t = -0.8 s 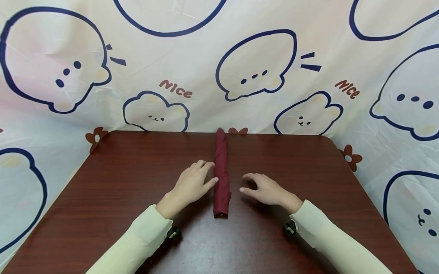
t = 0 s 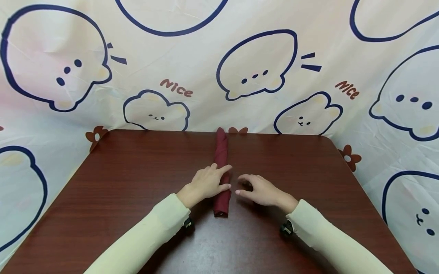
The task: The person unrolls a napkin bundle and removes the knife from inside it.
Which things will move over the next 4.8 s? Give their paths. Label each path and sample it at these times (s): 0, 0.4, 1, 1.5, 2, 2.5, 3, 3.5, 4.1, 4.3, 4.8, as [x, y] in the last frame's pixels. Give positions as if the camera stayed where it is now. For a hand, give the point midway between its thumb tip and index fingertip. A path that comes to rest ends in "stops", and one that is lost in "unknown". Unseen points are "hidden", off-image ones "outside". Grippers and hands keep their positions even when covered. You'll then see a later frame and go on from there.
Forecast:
dark red cloth napkin: [222, 172] [220, 172] [215, 174] [213, 174] [211, 175] stops
left hand: [226, 177] [221, 177] [213, 175] [209, 174] [205, 175] [202, 175] [203, 176] [203, 175] [205, 175] [209, 174] [207, 178]
right hand: [232, 185] [228, 189] [224, 195] [222, 195] [220, 193] [220, 194] [220, 191] [220, 190] [221, 194] stops

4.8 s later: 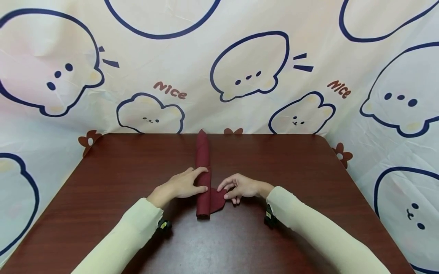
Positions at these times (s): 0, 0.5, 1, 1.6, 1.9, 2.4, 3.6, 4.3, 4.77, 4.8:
dark red cloth napkin: [205, 178] [203, 180] [202, 179] [201, 180] [199, 181] [195, 184] [192, 185] [189, 187] stops
left hand: [203, 180] [198, 180] [200, 179] [204, 187] [198, 185] [188, 184] [188, 179] [186, 187] [178, 186] [178, 186]

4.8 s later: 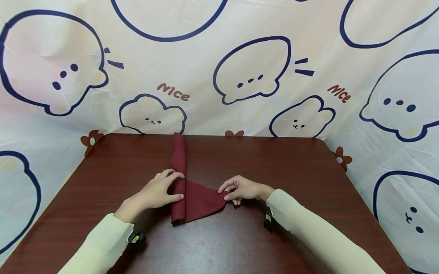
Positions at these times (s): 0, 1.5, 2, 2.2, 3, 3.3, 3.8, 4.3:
dark red cloth napkin: [189, 188] [183, 189] [183, 188] [183, 189] [204, 187] [213, 186] [219, 185] [220, 185]
left hand: [179, 186] [165, 187] [169, 184] [170, 184] [191, 181] [198, 179] [206, 177] [206, 177]
right hand: [217, 197] [217, 197] [217, 197] [218, 197] [237, 197] [245, 197] [252, 195] [252, 197]

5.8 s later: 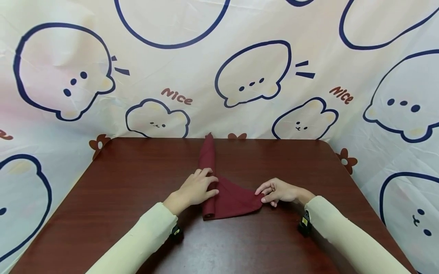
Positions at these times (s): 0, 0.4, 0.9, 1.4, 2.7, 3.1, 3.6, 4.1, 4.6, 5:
dark red cloth napkin: [222, 188] [218, 187] [215, 187] [211, 187] [214, 187] [211, 186] [209, 187] [205, 186] stops
left hand: [214, 186] [209, 186] [200, 185] [191, 186] [202, 186] [198, 187] [191, 186] [185, 185] [179, 186] [177, 186]

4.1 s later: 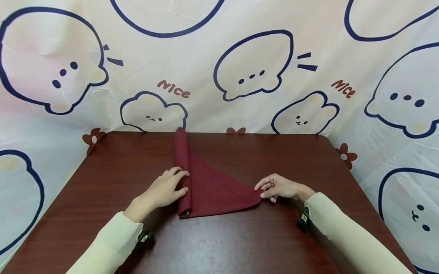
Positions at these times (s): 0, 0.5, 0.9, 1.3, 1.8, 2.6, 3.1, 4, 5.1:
dark red cloth napkin: [204, 183] [202, 184] [200, 183] [203, 183] [202, 183] [199, 183] [196, 184] stops
wooden-handled knife: hidden hidden hidden hidden hidden [175, 217] [172, 218] [165, 219] [165, 218]
left hand: [183, 181] [176, 182] [174, 182] [185, 180] [185, 184] [176, 184] [170, 184] [159, 188] [175, 186]

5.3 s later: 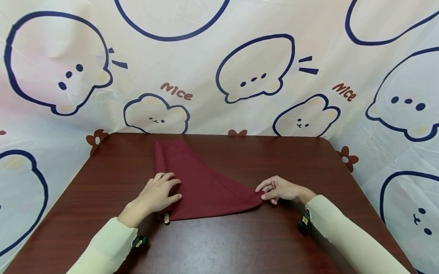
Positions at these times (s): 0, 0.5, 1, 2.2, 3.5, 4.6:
dark red cloth napkin: [195, 186] [194, 185] [192, 185] [188, 185] [186, 185] [213, 183]
wooden-handled knife: [167, 218] [166, 218] [164, 218] [154, 220] [151, 220] [181, 217]
left hand: [176, 189] [171, 190] [167, 190] [152, 193] [148, 189] [176, 185]
right hand: [254, 196] [254, 196] [254, 195] [254, 195] [254, 195] [281, 193]

